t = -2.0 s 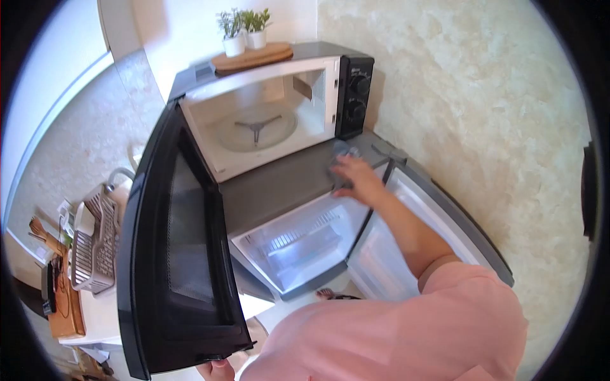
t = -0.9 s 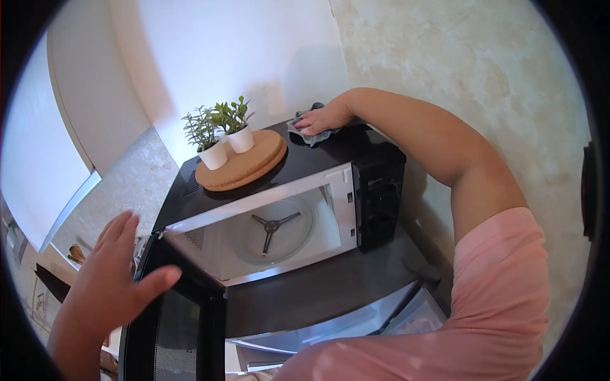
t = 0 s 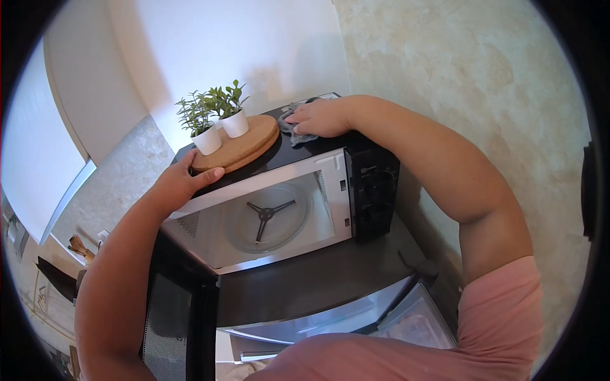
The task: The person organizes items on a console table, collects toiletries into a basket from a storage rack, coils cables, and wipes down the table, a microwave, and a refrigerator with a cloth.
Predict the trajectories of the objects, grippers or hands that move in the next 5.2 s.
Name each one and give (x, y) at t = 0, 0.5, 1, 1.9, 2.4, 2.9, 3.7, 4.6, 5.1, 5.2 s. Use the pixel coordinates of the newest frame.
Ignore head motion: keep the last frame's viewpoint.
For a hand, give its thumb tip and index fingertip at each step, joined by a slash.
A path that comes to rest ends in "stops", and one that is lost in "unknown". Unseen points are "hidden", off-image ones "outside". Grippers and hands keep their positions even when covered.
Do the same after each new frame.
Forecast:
gray cleaning cloth: (296, 128) (306, 113) (324, 135) (189, 169) (163, 172) (365, 347) hidden hidden outside outside
black microwave door: (178, 314) (178, 314) (178, 314) (180, 328) (203, 334) (243, 334) (244, 214) (238, 279) stops
gray refrigerator door with white lining: (419, 319) (419, 319) (419, 319) (419, 319) (419, 319) (419, 319) (445, 341) (452, 334) (441, 344) (445, 337)
left hand: (225, 172)/(194, 152) (218, 173)/(192, 152) (98, 321)/(83, 278) outside outside outside (348, 225)/(331, 216) outside outside outside
right hand: (297, 134)/(290, 121) (306, 121)/(301, 111) (315, 143)/(329, 134) (158, 177)/(168, 171) (154, 184)/(164, 180) (379, 344)/(365, 307) (491, 372)/(490, 361) unknown

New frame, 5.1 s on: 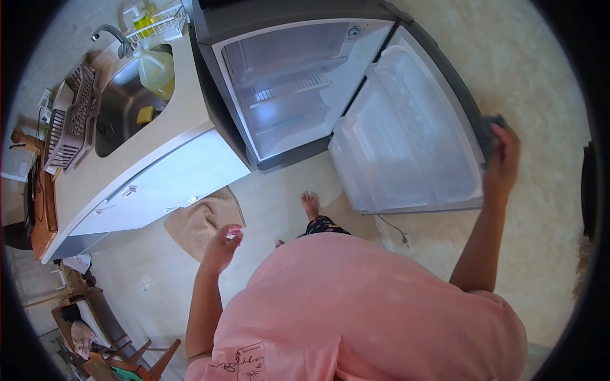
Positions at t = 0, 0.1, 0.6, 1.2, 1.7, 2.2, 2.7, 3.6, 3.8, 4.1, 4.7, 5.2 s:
gray cleaning cloth: (494, 130) (429, 106) (331, 134) (317, 144) (293, 160) (289, 129) (295, 143) (307, 162) (303, 180) (279, 206) (311, 169) (338, 135)
gray refrigerator door with white lining: (410, 133) (391, 140) stops
clear plastic fridge drawer: (291, 129) (291, 129) (291, 129) (291, 129) (291, 129) (292, 118) (293, 130) (293, 148) (288, 167) (272, 177) (259, 201) (260, 203)
left hand: (240, 234)/(238, 228) (246, 226)/(244, 221) (252, 149)/(250, 149) (210, 96)/(204, 84) (215, 99)/(209, 85) (211, 108)/(211, 93) (212, 107)/(211, 96) (212, 104)/(209, 95) (215, 109)/(214, 98) (273, 196)/(268, 177) (260, 225)/(261, 214) (258, 230)/(256, 217)
right hand: (492, 142)/(487, 125) (437, 131)/(423, 115) (329, 130)/(320, 126) (307, 139)/(309, 141) (289, 148)/(289, 152) (290, 114)/(288, 122) (296, 131)/(297, 134) (304, 150)/(305, 154) (299, 169)/(300, 171) (276, 195)/(280, 200) (306, 169)/(302, 170) (332, 139)/(337, 137)

